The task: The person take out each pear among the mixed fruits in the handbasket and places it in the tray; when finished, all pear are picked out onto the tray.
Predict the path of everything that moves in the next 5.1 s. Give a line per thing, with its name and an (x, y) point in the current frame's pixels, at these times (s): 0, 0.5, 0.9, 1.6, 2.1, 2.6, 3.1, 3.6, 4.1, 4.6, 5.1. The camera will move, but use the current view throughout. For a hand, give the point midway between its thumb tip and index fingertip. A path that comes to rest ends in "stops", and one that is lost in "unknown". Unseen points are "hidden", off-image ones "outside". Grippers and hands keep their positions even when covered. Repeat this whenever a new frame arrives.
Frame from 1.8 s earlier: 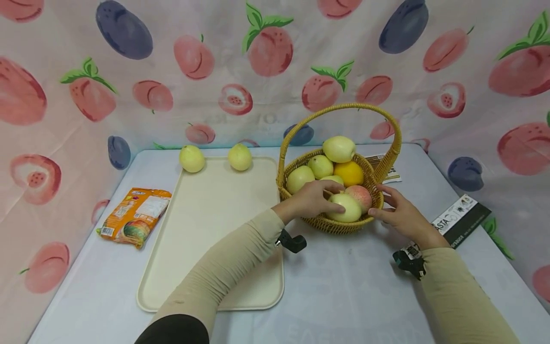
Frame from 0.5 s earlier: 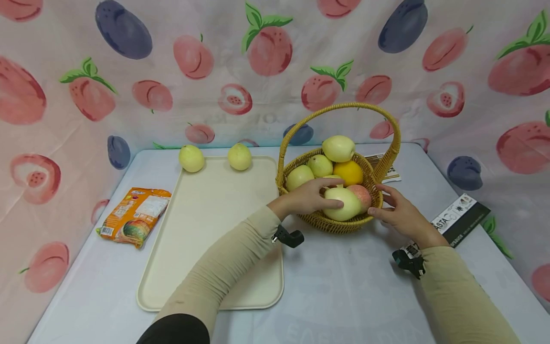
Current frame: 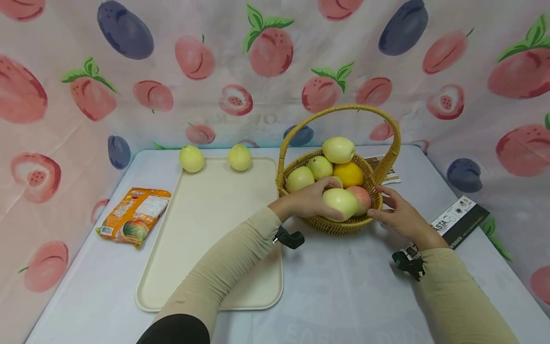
pale yellow pear: (339, 204) (336, 200) (329, 201) (301, 201) (277, 192) (245, 188) (215, 189) (200, 188) (191, 186) (187, 185) (186, 184)
left hand: (344, 200) (344, 196) (334, 196) (302, 197) (276, 189) (246, 185) (217, 184) (202, 183) (194, 180) (189, 177) (186, 174)

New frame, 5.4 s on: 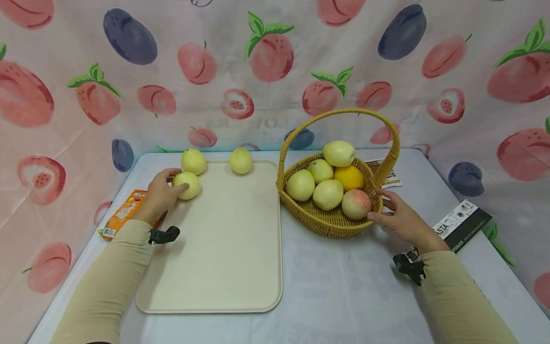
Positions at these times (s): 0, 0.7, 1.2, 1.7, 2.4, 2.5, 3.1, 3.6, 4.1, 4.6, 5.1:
left hand: (186, 177) (186, 174) (187, 172) (187, 171) (188, 168) (189, 169) (217, 173) (259, 186) (287, 195) (312, 191) (329, 188)

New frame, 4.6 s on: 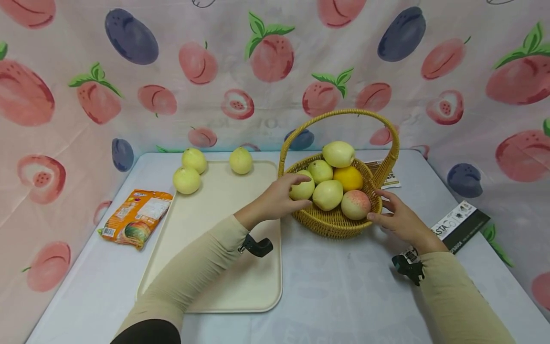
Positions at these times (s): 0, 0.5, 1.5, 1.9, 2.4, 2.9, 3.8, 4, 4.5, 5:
pale yellow pear: (327, 195) (327, 195) (328, 195) (328, 194) (329, 196) (328, 199) (333, 210) stops
left hand: (312, 191) (329, 188) (335, 189) (334, 190) (334, 189) (333, 189) (338, 199) (340, 202) (343, 207) (343, 209)

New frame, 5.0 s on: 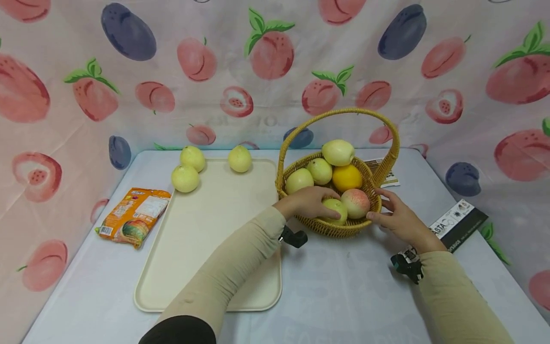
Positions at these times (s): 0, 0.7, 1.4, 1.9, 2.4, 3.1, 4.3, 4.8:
pale yellow pear: (333, 211) (332, 202) (319, 201) (309, 200) (311, 203) (309, 204) (261, 198) (251, 192)
left hand: (343, 208) (339, 193) (326, 191) (315, 191) (318, 194) (315, 201) (266, 195) (255, 188)

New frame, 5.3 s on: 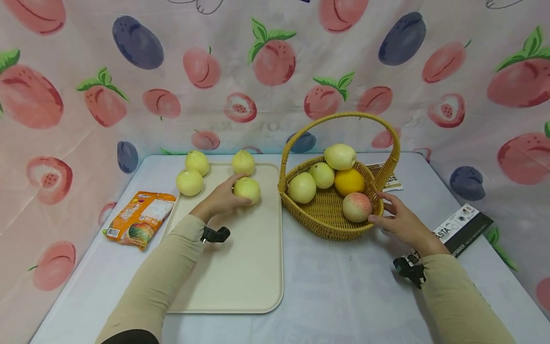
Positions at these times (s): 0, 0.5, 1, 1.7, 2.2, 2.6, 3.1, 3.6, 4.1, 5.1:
pale yellow pear: (247, 191) (244, 189) (244, 185) (243, 182) stops
left hand: (251, 187) (246, 183) (244, 178) (243, 175) (242, 175) (242, 175) (242, 174) (251, 179) (279, 190) (322, 190)

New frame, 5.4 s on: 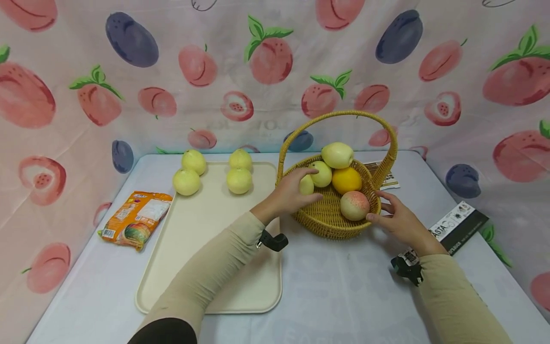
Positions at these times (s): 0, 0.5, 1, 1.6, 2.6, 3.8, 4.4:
pale yellow pear: (301, 186) (301, 186) (302, 186) (308, 195) (324, 199) (327, 203) (327, 199)
left hand: (321, 183) (319, 183) (318, 181) (319, 182) (326, 192) stops

